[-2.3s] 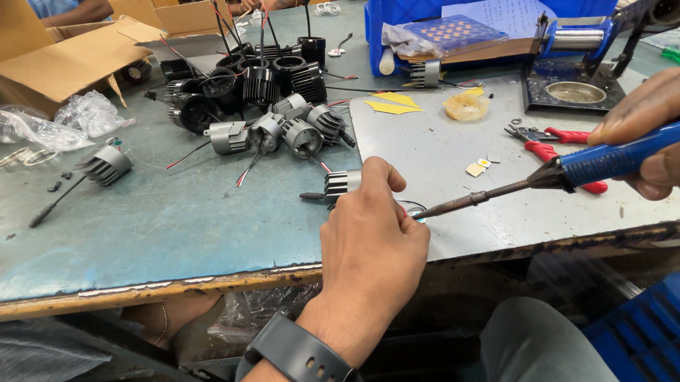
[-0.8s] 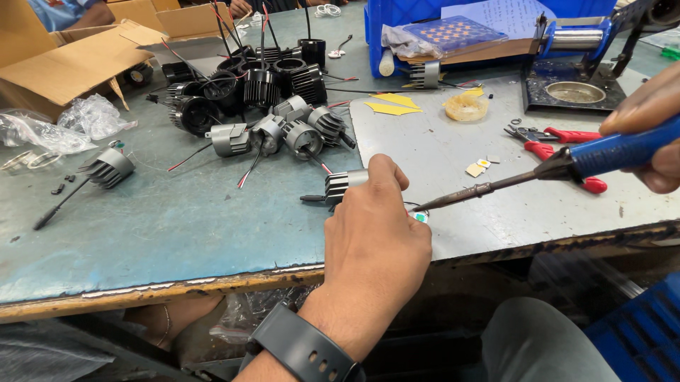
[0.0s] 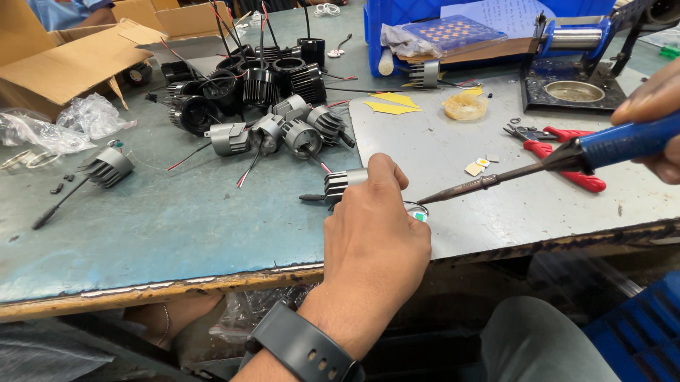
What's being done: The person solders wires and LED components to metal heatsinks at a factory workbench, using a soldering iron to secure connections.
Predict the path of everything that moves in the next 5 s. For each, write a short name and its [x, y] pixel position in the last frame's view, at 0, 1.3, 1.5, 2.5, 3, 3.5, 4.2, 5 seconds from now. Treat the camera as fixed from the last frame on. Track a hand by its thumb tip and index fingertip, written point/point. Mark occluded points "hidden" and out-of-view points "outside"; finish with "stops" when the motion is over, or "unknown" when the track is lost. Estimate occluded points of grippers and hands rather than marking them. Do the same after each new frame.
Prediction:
blue soldering iron: [591, 152] [515, 93] [453, 124] [448, 124] [478, 114] [506, 111] [501, 115] [493, 117]
grey finned heatsink with wires: [343, 186] [331, 185] [321, 186] [318, 189] [342, 190] [360, 185] [326, 153] [113, 157]
left hand: [408, 221]/[392, 184] [402, 212]/[377, 176] [402, 208]/[375, 177] [405, 206]/[379, 177] [352, 184]/[346, 138] [346, 210]/[358, 153] [330, 178]/[330, 139] [128, 175]/[92, 140]
right hand: [595, 129]/[615, 159] [520, 135]/[531, 87] [431, 196]/[447, 127] [430, 214]/[444, 130] [457, 187]/[480, 124] [490, 169]/[501, 134] [487, 175]/[500, 139] [481, 178]/[490, 141]

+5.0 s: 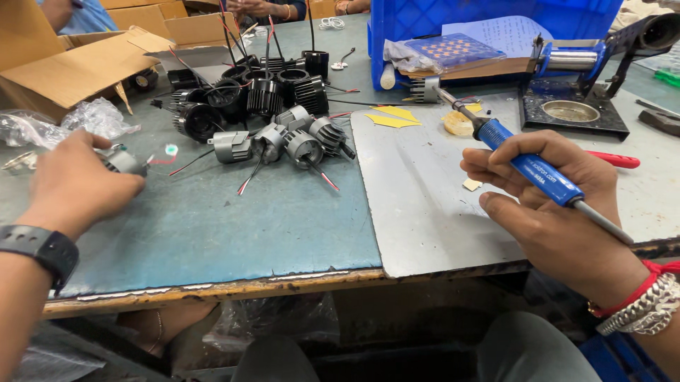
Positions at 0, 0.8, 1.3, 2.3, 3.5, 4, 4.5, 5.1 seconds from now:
blue soldering iron: [495, 136] [487, 137] [491, 133] [556, 110] [552, 110] [554, 111] [557, 115] [550, 117]
grey finned heatsink with wires: [232, 146] [236, 142] [312, 108] [464, 41] [467, 39] [461, 27] [344, 126] [301, 176]
left hand: [135, 181]/[102, 146] [246, 159]/[241, 134] unknown
right hand: [483, 194]/[491, 159] [478, 194]/[484, 162] [480, 190]/[490, 158] [508, 172]/[540, 129] [509, 170]/[537, 129] [511, 171]/[540, 130] [515, 171]/[546, 133] [510, 172]/[539, 135]

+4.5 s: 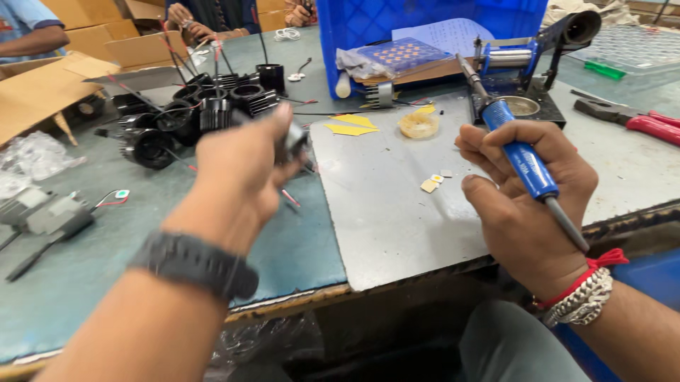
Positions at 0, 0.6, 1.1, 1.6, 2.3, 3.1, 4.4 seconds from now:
blue soldering iron: [499, 117] [493, 118] [491, 121] [490, 120] [432, 122] [405, 155] [399, 157]
grey finned heatsink with wires: [289, 143] [252, 196] [230, 217] [238, 216] [271, 205] [286, 202] [284, 210]
small white LED chip: hidden hidden hidden hidden [432, 179] [387, 233] [388, 234]
left hand: [287, 107]/[282, 119] [276, 193]/[231, 161] [221, 237]/[265, 206] [250, 243]/[263, 238] [343, 206]/[340, 205] [352, 215]/[350, 211] [348, 212]/[343, 226]
right hand: [467, 173]/[491, 135] [463, 174]/[485, 137] [461, 173]/[483, 138] [462, 172]/[484, 137] [429, 186]/[428, 146] [405, 229]/[407, 183] [395, 225]/[396, 181]

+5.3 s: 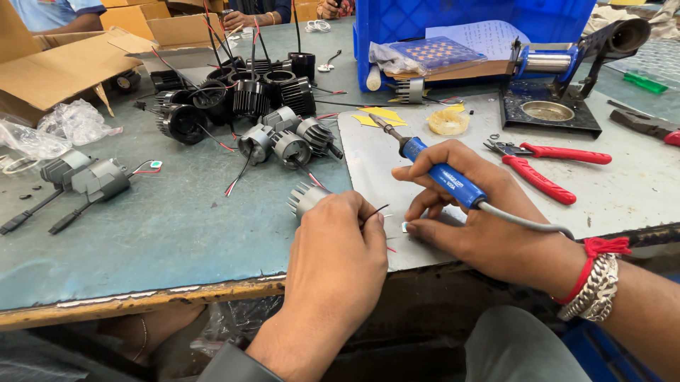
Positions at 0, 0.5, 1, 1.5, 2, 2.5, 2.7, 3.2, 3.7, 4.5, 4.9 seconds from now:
blue soldering iron: [416, 152] [417, 153] [417, 153] [416, 153] [416, 153] [416, 154] [415, 153] [415, 155] [514, 86] [565, 165] [549, 186]
grey finned heatsink with wires: [309, 201] [311, 203] [313, 202] [313, 203] [322, 202] stops
left hand: [377, 216]/[367, 225] [384, 224]/[376, 228] [383, 225]/[375, 227] [384, 233]/[376, 239] [386, 234]/[377, 242] [388, 233]/[376, 243] [387, 234]/[376, 243] [389, 235]/[377, 244] [389, 237]/[376, 248] [387, 233]/[374, 245] [390, 233]/[376, 241]
right hand: [414, 227]/[414, 181] [410, 226]/[412, 179] [410, 226]/[413, 177] [409, 226]/[411, 179] [408, 227]/[411, 178] [408, 227]/[411, 179] [409, 226]/[410, 179] [411, 228]/[413, 180] [572, 78]/[528, 62] [620, 159]/[602, 145] [613, 185]/[587, 168]

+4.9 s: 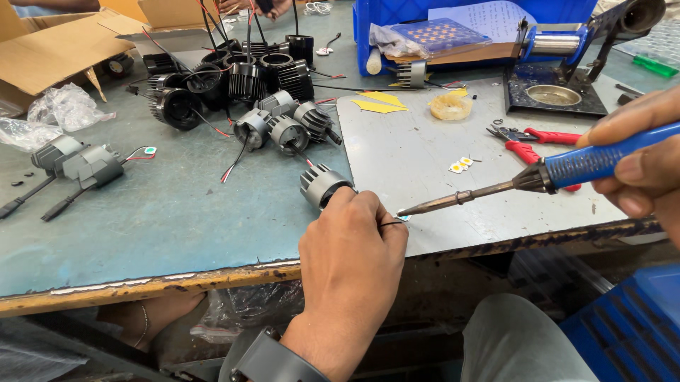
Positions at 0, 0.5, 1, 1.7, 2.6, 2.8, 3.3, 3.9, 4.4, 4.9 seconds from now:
blue soldering iron: [559, 171] [560, 168] [563, 165] [558, 176] [562, 177] [556, 180] [556, 177] [578, 148] [575, 148] [466, 114]
right hand: [626, 170]/[600, 153] [614, 169]/[590, 155] [623, 162]/[603, 150] [621, 169]/[599, 148] [632, 133]/[609, 133] [618, 152]/[611, 145] [618, 165]/[616, 150] [627, 153]/[631, 151] [599, 142]/[597, 141] [495, 136]/[484, 109]

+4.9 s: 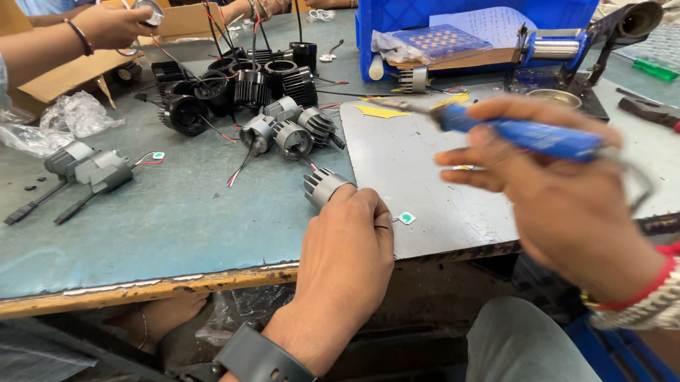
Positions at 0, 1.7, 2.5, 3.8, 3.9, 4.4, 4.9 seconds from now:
blue soldering iron: [462, 119] [594, 160] [580, 177] [579, 177] [578, 179] [568, 194] [587, 169]
right hand: [490, 140]/[480, 114] [642, 174]/[638, 151] [628, 191]/[635, 196] [585, 190]/[593, 219] [618, 204]/[641, 229] [603, 201]/[603, 208] [603, 159]/[623, 201]

